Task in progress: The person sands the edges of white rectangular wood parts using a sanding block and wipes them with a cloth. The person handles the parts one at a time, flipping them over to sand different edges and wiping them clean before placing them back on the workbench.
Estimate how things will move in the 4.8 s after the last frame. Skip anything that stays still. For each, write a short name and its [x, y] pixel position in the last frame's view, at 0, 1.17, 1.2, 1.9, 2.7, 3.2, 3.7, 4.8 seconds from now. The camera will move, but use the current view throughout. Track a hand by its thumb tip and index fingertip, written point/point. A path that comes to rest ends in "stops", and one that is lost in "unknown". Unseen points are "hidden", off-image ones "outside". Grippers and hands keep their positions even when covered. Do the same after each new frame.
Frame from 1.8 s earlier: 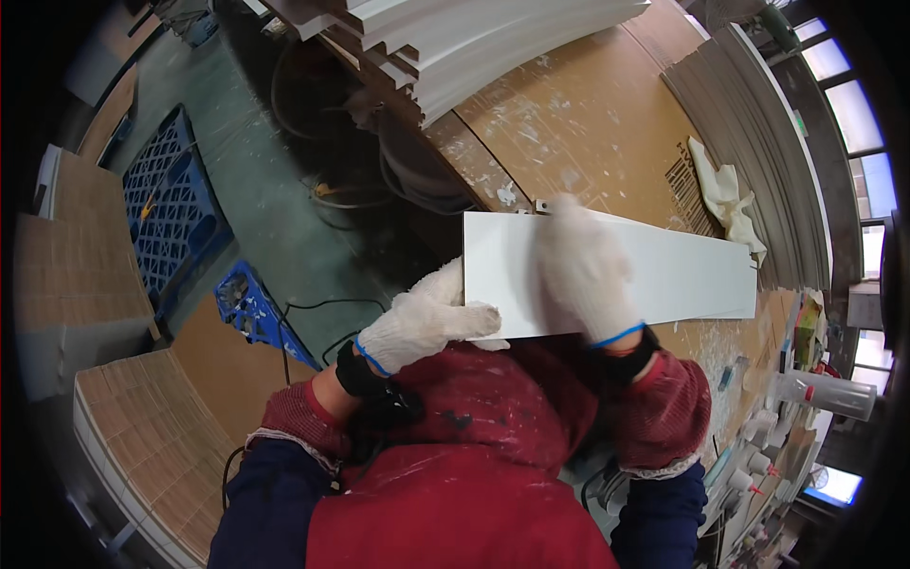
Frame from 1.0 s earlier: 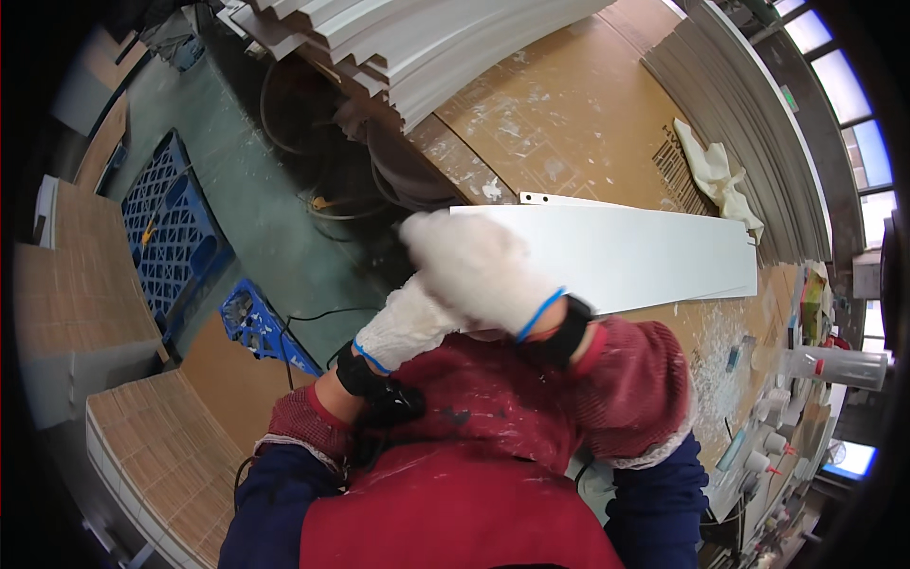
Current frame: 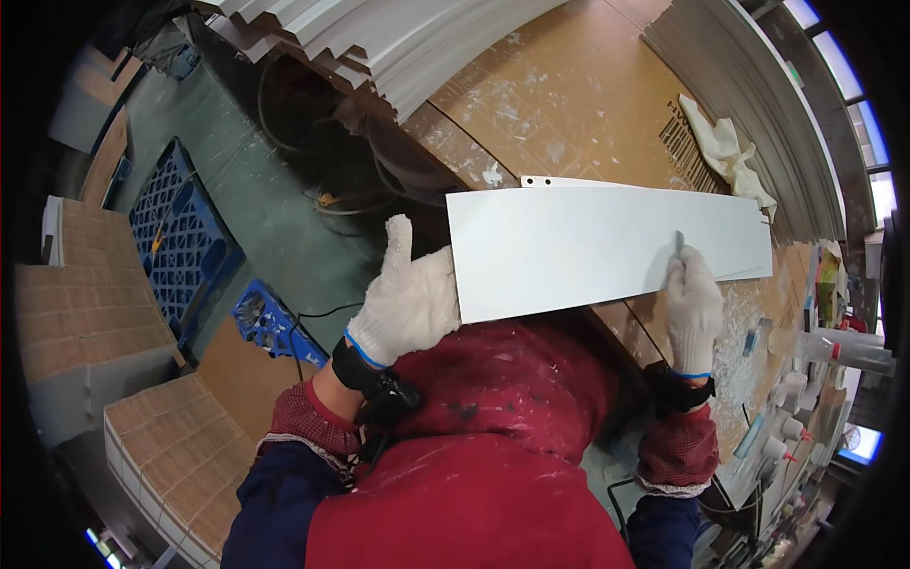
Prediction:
white drilled wood panel: [626, 242] [620, 235] [621, 235] [650, 231] [618, 247] [611, 245] [664, 307] [634, 77]
metal scraper blade: [678, 245] [570, 243] [604, 237] [642, 262] [675, 285] [698, 328] hidden hidden
left hand: [382, 212]/[496, 236] [372, 220]/[489, 233] [378, 219]/[491, 236] [505, 307]/[502, 312] [426, 190]/[437, 200] [434, 257]/[446, 253] [464, 291]/[509, 216] [413, 298]/[415, 169]
right hand: [674, 261]/[676, 251] [571, 277]/[571, 248] [600, 270]/[600, 246] [559, 200]/[566, 195] [679, 298]/[671, 291] [710, 321]/[719, 314] [753, 316]/[729, 286] [779, 85]/[749, 65]

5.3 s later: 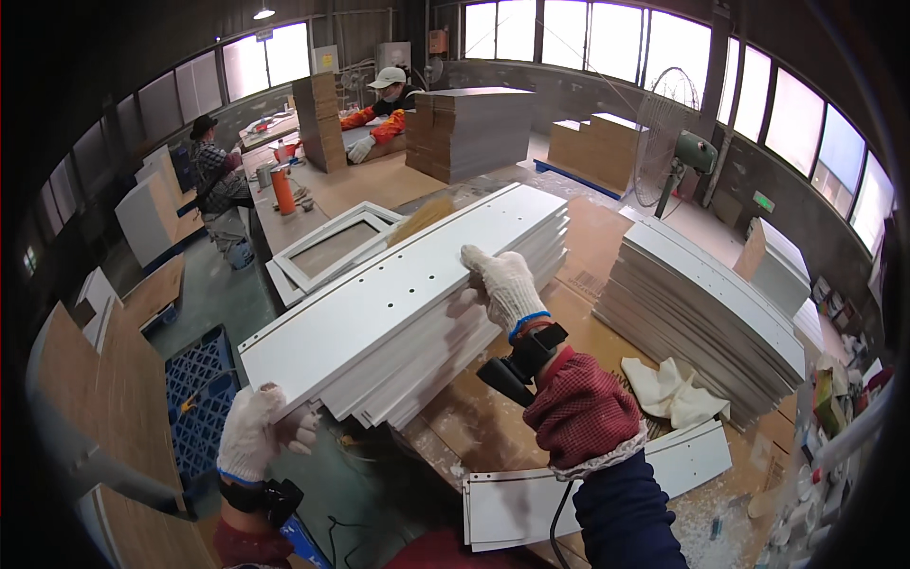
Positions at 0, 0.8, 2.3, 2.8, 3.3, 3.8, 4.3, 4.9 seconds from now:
white drilled wood panel: [412, 284] [422, 242] stops
white drilled wood panel: [611, 486] [611, 486] [621, 480] [610, 484] [598, 488] [597, 494] [565, 514] [588, 522]
metal scraper blade: hidden hidden [621, 543] hidden hidden hidden hidden [603, 456]
left hand: [276, 393]/[301, 397] [244, 396]/[288, 420] [504, 536]/[512, 475] [479, 539]/[497, 486] [462, 552]/[485, 486] [453, 546]/[459, 487] [445, 532]/[445, 526] [476, 549]/[479, 559]
right hand: [467, 245]/[470, 267] [554, 478]/[554, 442] [621, 554]/[623, 552] [572, 504]/[571, 495] [717, 451]/[715, 444] [724, 442]/[724, 442] [685, 445]/[689, 445] [604, 473]/[606, 464]

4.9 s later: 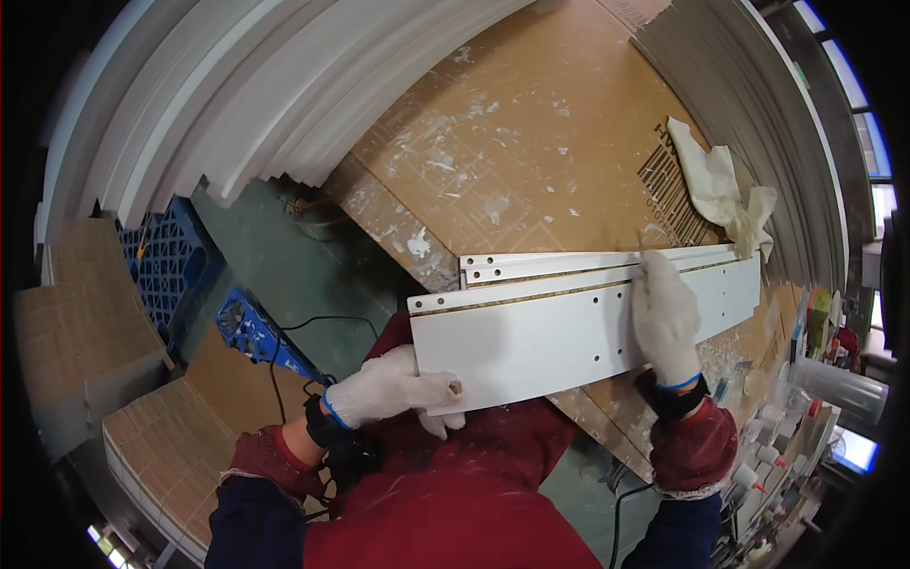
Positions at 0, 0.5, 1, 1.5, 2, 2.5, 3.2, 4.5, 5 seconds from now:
white drilled wood panel: [597, 330] [609, 331] [606, 330] [605, 327] [604, 330] [616, 306] [526, 295] [492, 277] [503, 280]
metal scraper blade: [641, 248] [339, 323] [367, 307] [441, 317] [513, 325] [576, 332] [710, 342] [689, 378] [689, 378]
small blue sanding block: [721, 388] [721, 388] [721, 388] [721, 388] [721, 388] [721, 388] [721, 388] [713, 396] [716, 360]
left hand: [457, 385]/[462, 392] [461, 401]/[470, 368] [467, 392]/[475, 366] [470, 386]/[483, 360] [348, 286]/[469, 333] [455, 361]/[456, 355] [306, 349]/[306, 328] [274, 297]/[283, 294] [280, 292]/[292, 287]
right hand: [640, 274]/[642, 261] [401, 346]/[396, 329] [418, 334]/[414, 321] [467, 329]/[461, 309] [481, 391]/[478, 381] [585, 358]/[588, 351] [708, 362]/[705, 355] [713, 409]/[715, 396] [733, 365]/[728, 356]

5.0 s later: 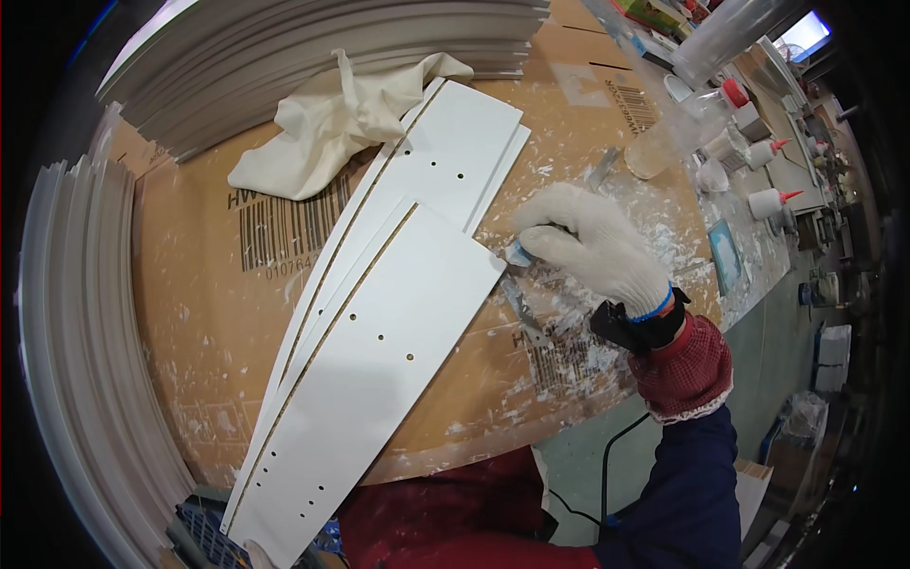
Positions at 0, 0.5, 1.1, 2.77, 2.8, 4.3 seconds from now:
white drilled wood panel: [355, 377] [357, 379] [349, 369] [312, 364] [314, 362] [367, 374]
small blue sanding block: [520, 252] [510, 245] [665, 228] [745, 205] [746, 209] [520, 245]
right hand: [538, 236]/[528, 230] [513, 227]/[510, 225] [679, 222]/[675, 208] [755, 201]/[750, 191] [756, 207]/[752, 197] [526, 228]/[526, 213]

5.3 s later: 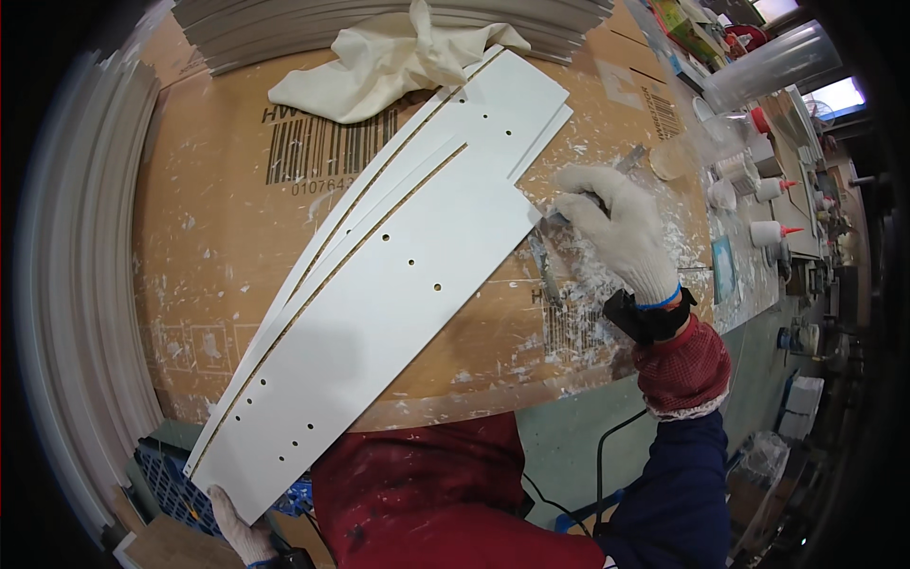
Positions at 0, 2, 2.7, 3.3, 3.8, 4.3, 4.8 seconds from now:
white drilled wood panel: [358, 327] [362, 352] [270, 445] [265, 460] [263, 465] [263, 461] [278, 462]
small blue sanding block: [557, 215] [488, 128] [186, 481] [195, 478] [191, 478] [192, 477] [228, 519]
left hand: [210, 491]/[214, 475] [226, 494]/[229, 483] [268, 499]/[255, 453] [261, 494]/[265, 452] [229, 498]/[261, 447] [229, 500]/[258, 449] [235, 499]/[245, 456]
right hand: [570, 203]/[569, 187] [490, 105]/[484, 95] [195, 480]/[168, 473] [204, 475]/[180, 479] [194, 474]/[175, 477] [199, 476]/[181, 481] [237, 518]/[215, 522]

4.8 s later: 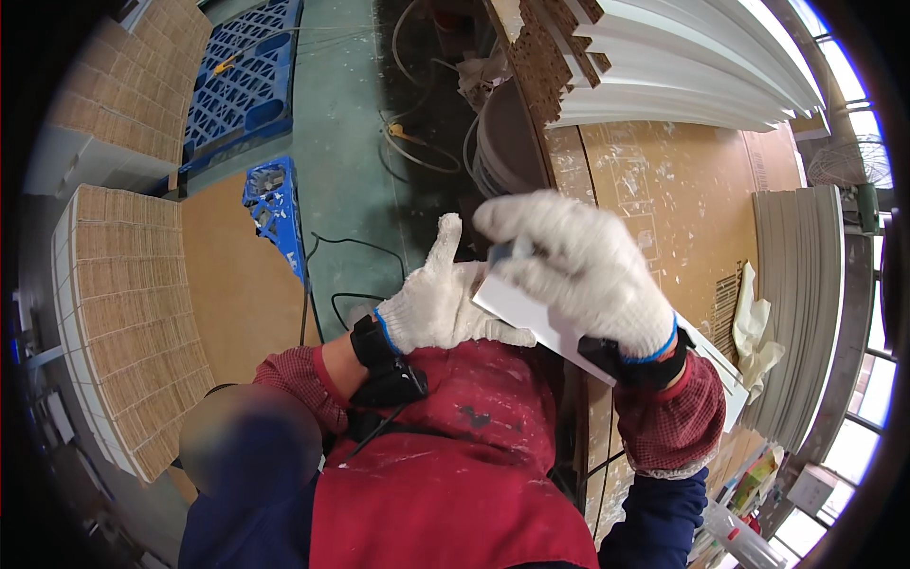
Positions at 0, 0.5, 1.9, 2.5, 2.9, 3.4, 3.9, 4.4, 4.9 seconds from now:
white drilled wood panel: [590, 334] [652, 318] [635, 343] [619, 351] [586, 284] [556, 285] [566, 296] [546, 284] [560, 303]
small blue sanding block: [508, 253] hidden [667, 453] [634, 456] [649, 456] [671, 455] [697, 449] [664, 471] hidden
left hand: [440, 213]/[536, 257] [492, 311]/[515, 270] [467, 238]/[490, 189] [479, 284]/[506, 268] [380, 212]/[381, 197] [356, 206]/[362, 198] [378, 219]/[383, 210] [350, 202]/[354, 199] [365, 228]/[374, 217]
right hand: [507, 266]/[487, 218] [481, 310]/[465, 277] [689, 452]/[679, 430] [653, 463]/[652, 441] [665, 465]/[665, 442] [686, 466]/[686, 445] [696, 459]/[701, 448] [665, 482]/[667, 479] [741, 357]/[763, 349]

